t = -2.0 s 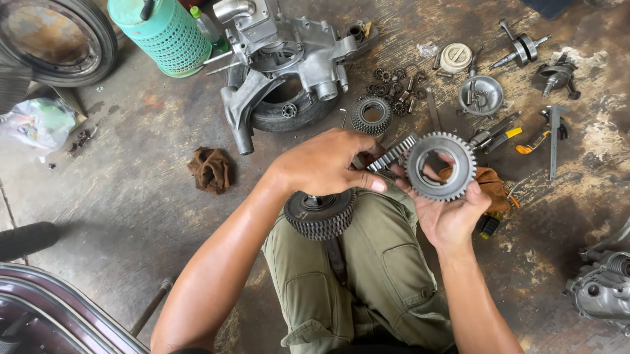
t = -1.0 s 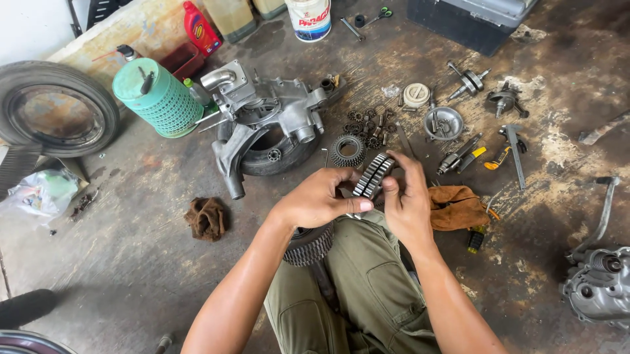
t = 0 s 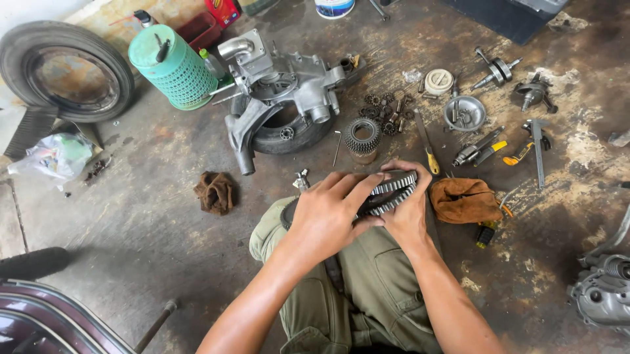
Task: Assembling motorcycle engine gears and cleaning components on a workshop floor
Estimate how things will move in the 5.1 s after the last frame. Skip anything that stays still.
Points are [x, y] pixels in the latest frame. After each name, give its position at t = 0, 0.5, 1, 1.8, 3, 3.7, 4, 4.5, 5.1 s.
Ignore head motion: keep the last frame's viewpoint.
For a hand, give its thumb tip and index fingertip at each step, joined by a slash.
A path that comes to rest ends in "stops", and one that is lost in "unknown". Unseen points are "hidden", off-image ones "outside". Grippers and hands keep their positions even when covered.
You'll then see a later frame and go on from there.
pair of large steel ring gears: [390, 195] [389, 193] [389, 193] [372, 180] [380, 181] [390, 198] [385, 193] [384, 197] [390, 197]
steel shaft with stacked gears: [307, 226] [307, 226] [307, 226] [307, 226] [307, 226] [317, 216] [319, 216] [317, 212] [317, 211]
left hand: [376, 219]/[379, 173] [370, 199]/[375, 180] [370, 203]/[371, 182] [360, 177]/[348, 140] [374, 197]/[370, 158] [335, 225]/[319, 198] [336, 230]/[329, 195] [338, 222]/[320, 198] [345, 223]/[318, 196]
right hand: [373, 186]/[403, 167] [399, 185]/[405, 174] [395, 200]/[400, 175] [395, 165]/[392, 165] [384, 182]/[401, 166] [397, 184]/[414, 181] [393, 179]/[408, 177] [397, 188]/[409, 187] [408, 187]/[418, 180]

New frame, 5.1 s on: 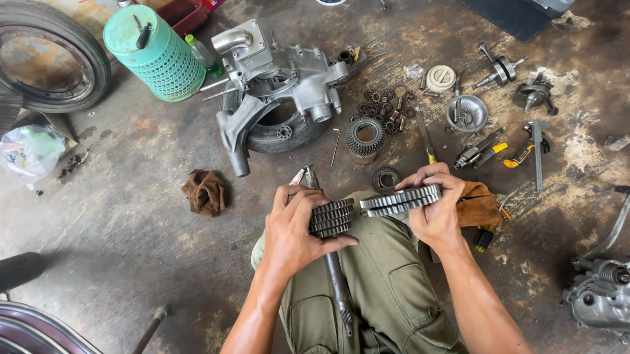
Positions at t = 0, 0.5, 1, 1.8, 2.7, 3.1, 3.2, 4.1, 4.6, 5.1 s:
pair of large steel ring gears: [400, 202] [395, 211] [393, 213] [393, 211] [386, 192] [389, 207] [390, 207] [388, 207] [389, 215] [395, 218]
steel shaft with stacked gears: [328, 220] [329, 229] [327, 228] [331, 234] [325, 222] stops
left hand: [355, 231]/[326, 202] [354, 235]/[328, 211] [352, 233]/[327, 214] [356, 237]/[337, 198] [352, 211]/[346, 191] [354, 220]/[350, 195] [352, 219]/[349, 195] [353, 220]/[346, 199] [355, 219]/[347, 203] [358, 219]/[354, 196]
right hand: [419, 191]/[429, 184] [406, 195]/[425, 193] [380, 239]/[422, 201] [394, 218]/[421, 196] [400, 205]/[402, 183] [408, 206]/[407, 188] [410, 211]/[406, 195] [388, 218]/[392, 196] [395, 220]/[391, 206] [397, 225]/[399, 210]

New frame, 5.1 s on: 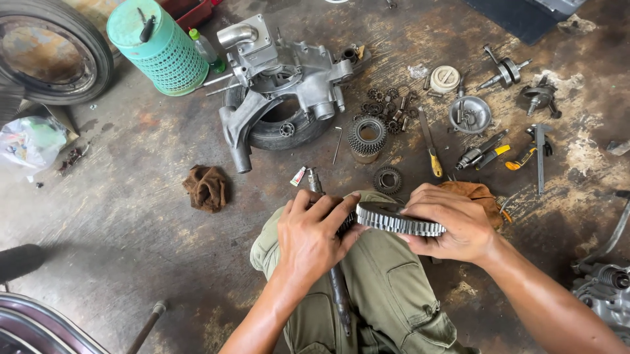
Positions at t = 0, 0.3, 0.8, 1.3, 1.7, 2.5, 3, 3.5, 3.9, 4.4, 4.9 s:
pair of large steel ring gears: [398, 220] [398, 223] [401, 223] [399, 199] [384, 199] [391, 221] [397, 221] [401, 223] stops
steel shaft with stacked gears: [328, 223] [329, 223] [330, 229] [327, 228] [325, 235] [327, 237] [318, 240] stops
left hand: [359, 221]/[357, 197] [360, 223]/[359, 198] [367, 230]/[352, 192] [367, 228]/[336, 190] [356, 224]/[337, 195] [364, 232]/[352, 208] [365, 231]/[361, 210] [368, 230]/[373, 210] [376, 226]/[377, 214] [389, 248]/[350, 219] [356, 262]/[315, 229]
right hand: [400, 227]/[402, 212] [401, 230]/[402, 218] [406, 232]/[405, 218] [417, 200]/[416, 196] [405, 201]/[401, 200] [388, 228]/[417, 195] [391, 234]/[418, 191] [406, 223]/[406, 209] [418, 229]/[409, 209] [418, 226]/[428, 205] [416, 229]/[426, 208]

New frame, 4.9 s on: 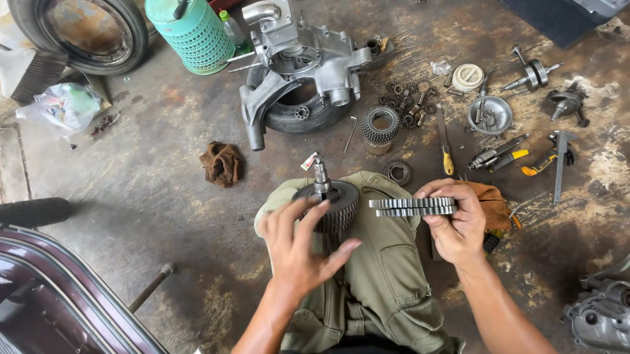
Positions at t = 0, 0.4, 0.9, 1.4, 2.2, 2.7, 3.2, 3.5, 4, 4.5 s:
pair of large steel ring gears: [412, 206] [406, 209] [395, 194] [392, 187] stops
left hand: [361, 237]/[325, 200] [370, 213]/[368, 199] [360, 202]/[361, 188] [355, 199]/[356, 167] [353, 201]/[357, 174] [353, 199]/[354, 170] [354, 199]/[353, 171] [354, 199]/[353, 171] [353, 200]/[352, 173] [355, 201]/[353, 177]
right hand: [424, 216]/[437, 197] [424, 217]/[434, 202] [416, 186]/[419, 187] [406, 179]/[416, 178] [412, 177]/[410, 176] stops

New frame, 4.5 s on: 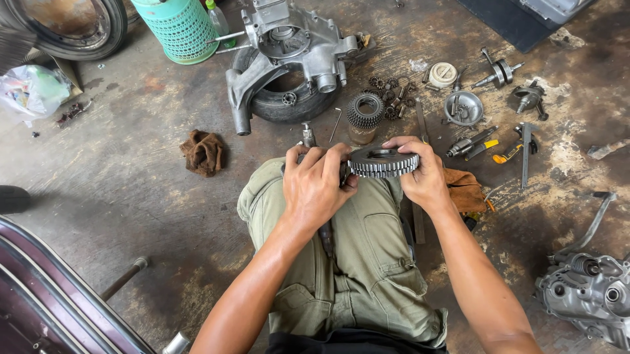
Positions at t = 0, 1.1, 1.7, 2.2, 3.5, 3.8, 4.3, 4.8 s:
pair of large steel ring gears: [384, 162] [385, 162] [385, 161] [384, 160] [377, 106] [377, 96] [349, 139] [345, 145]
left hand: [346, 174]/[346, 146] [347, 175]/[345, 145] [334, 185]/[344, 136] [346, 173]/[348, 140] [388, 86]/[390, 86] [396, 76]/[399, 81] [359, 127]/[363, 134] [358, 130]/[358, 146]
right hand: [401, 153]/[401, 153] [403, 152]/[403, 152] [405, 151]/[404, 151] [404, 152]/[404, 151] [389, 104]/[383, 81] [387, 98]/[383, 73] [382, 178]/[401, 159] [379, 188]/[388, 164]

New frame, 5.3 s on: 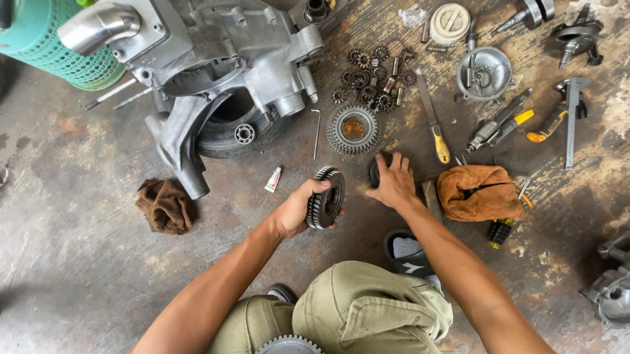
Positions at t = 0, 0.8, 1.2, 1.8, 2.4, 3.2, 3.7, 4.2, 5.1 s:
pair of large steel ring gears: [326, 198] [335, 201] [336, 203] [336, 203] [340, 200] [338, 200] [333, 202] [330, 202] [324, 199]
pair of smaller dark gears: [382, 170] [376, 196] [381, 198] [380, 198] [359, 205] [355, 208] [370, 192] [366, 198] [353, 210]
left hand: [330, 175]/[341, 193] [341, 181]/[348, 184] [341, 184]/[347, 182] [343, 187]/[343, 174] [337, 171]/[334, 167] [343, 172]/[335, 167] [342, 181]/[334, 173] [329, 173]/[341, 180] [323, 178]/[324, 168]
right hand: [369, 191]/[379, 156] [397, 202]/[374, 192] [388, 213]/[373, 165] [369, 225]/[369, 166] [353, 230]/[350, 173] [351, 227]/[344, 171] [385, 182]/[365, 153] [377, 203]/[386, 175] [341, 223]/[344, 176]

